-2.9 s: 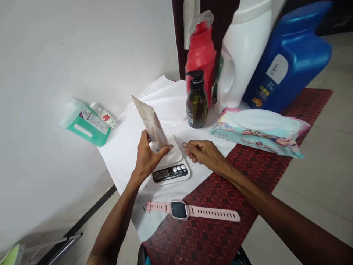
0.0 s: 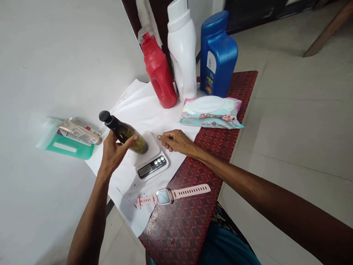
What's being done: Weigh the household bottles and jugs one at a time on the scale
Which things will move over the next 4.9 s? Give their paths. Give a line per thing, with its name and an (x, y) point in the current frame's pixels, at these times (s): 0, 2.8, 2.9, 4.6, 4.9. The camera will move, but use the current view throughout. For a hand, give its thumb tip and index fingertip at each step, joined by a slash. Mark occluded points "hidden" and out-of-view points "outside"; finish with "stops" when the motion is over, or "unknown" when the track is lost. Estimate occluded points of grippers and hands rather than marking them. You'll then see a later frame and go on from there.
dark olive pump bottle: (127, 135) (89, 111) stops
red detergent jug: (159, 74) (157, 72) (158, 72) (116, 131) (117, 132)
left hand: (137, 136)/(128, 132) (159, 83)/(150, 75) (156, 84)/(148, 78) (100, 146)/(109, 149) (80, 150)/(93, 149)

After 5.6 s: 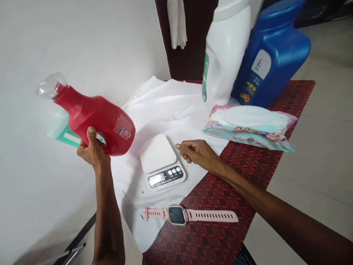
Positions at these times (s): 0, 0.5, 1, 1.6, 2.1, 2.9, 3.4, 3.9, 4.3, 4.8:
red detergent jug: (99, 123) (110, 117) (117, 106) stops
pastel wet wipes pack: (250, 127) (250, 127) (250, 127) (264, 114) (157, 148) (155, 153) (117, 142) (108, 137) (105, 140) (105, 140)
white jug with green label: (226, 52) (226, 52) (226, 52) (226, 52) (226, 52) (226, 52) (226, 52) (226, 52) (226, 52) (230, 44)
left hand: (89, 127)/(92, 143) (106, 115)/(109, 124) (164, 100)/(150, 89) (255, 134)/(240, 102) (158, 163)/(144, 144) (149, 165)/(129, 131) (123, 151)/(107, 145) (115, 139)/(98, 138) (184, 93)/(156, 79) (240, 39)/(217, 62)
right hand: (173, 146)/(183, 158) (175, 144)/(184, 157) (174, 146)/(189, 156) (175, 147)/(190, 154) (179, 143)/(186, 153) (183, 138)/(194, 150) (182, 139)/(191, 151) (180, 138)/(188, 149) (179, 139)/(182, 147) (180, 139)/(180, 145)

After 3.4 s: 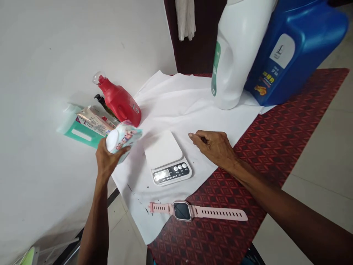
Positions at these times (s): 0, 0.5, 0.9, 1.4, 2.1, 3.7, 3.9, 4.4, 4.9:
pastel wet wipes pack: (123, 138) (114, 133) (112, 135) stops
white jug with green label: (238, 50) (238, 50) (238, 50) (246, 31) (164, 85) hidden (132, 121) (132, 94) (132, 96)
left hand: (128, 147)/(113, 140) (120, 135)/(104, 134) (192, 87)/(163, 73) (259, 24)/(230, 52) (147, 76)/(133, 107) unknown
right hand: (188, 135)/(198, 148) (187, 135)/(194, 146) (186, 136)/(188, 143) (186, 136)/(187, 142) (193, 132)/(192, 140) (192, 136)/(201, 147) (191, 136)/(201, 146) (191, 135)/(197, 145) (192, 133)/(202, 143)

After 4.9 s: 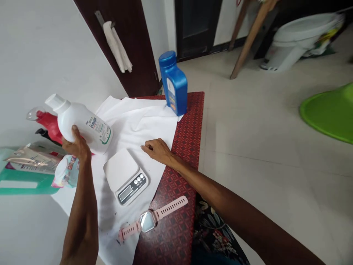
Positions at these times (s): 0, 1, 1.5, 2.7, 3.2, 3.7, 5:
blue plastic bottle: (174, 85) (169, 85) (148, 97) (97, 159) (77, 169) (68, 172) (70, 173)
left hand: (76, 126)/(75, 135) (175, 93)/(162, 89) (148, 104)/(139, 104) (63, 190)/(65, 175) (80, 177)/(70, 177) (70, 175)/(61, 182) (106, 163)/(112, 164)
right hand: (142, 147)/(151, 153) (145, 148)/(147, 154) (141, 147)/(146, 154) (142, 148)/(149, 156) (139, 150)/(149, 156) (139, 149)/(148, 156) (64, 142)/(78, 147)

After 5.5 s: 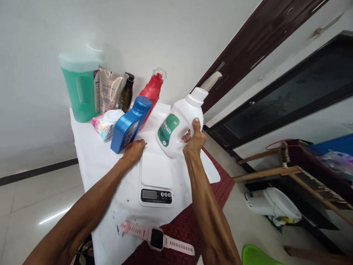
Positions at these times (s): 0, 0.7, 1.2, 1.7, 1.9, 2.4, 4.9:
white jug with green label: (180, 127) (187, 154) (189, 149) (192, 148) (191, 148) (243, 167) (242, 166)
blue plastic bottle: (130, 127) (130, 127) (130, 127) (130, 127) (130, 127) (130, 127) (160, 112)
right hand: (199, 116)/(192, 131) (238, 160)/(214, 181) (244, 166)/(212, 169) (233, 173)/(211, 168) (206, 158)/(201, 175) (261, 164)/(253, 182) (161, 117)/(166, 110)

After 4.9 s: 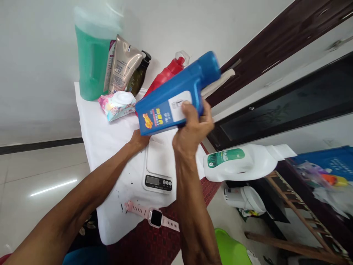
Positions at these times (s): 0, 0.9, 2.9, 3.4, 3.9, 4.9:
red detergent jug: (164, 79) (164, 79) hidden (175, 102) (215, 143) (203, 147)
blue plastic bottle: (175, 99) (219, 144) (219, 144) (219, 144) hidden hidden
right hand: (186, 103)/(189, 97) (243, 166)/(232, 148) unknown

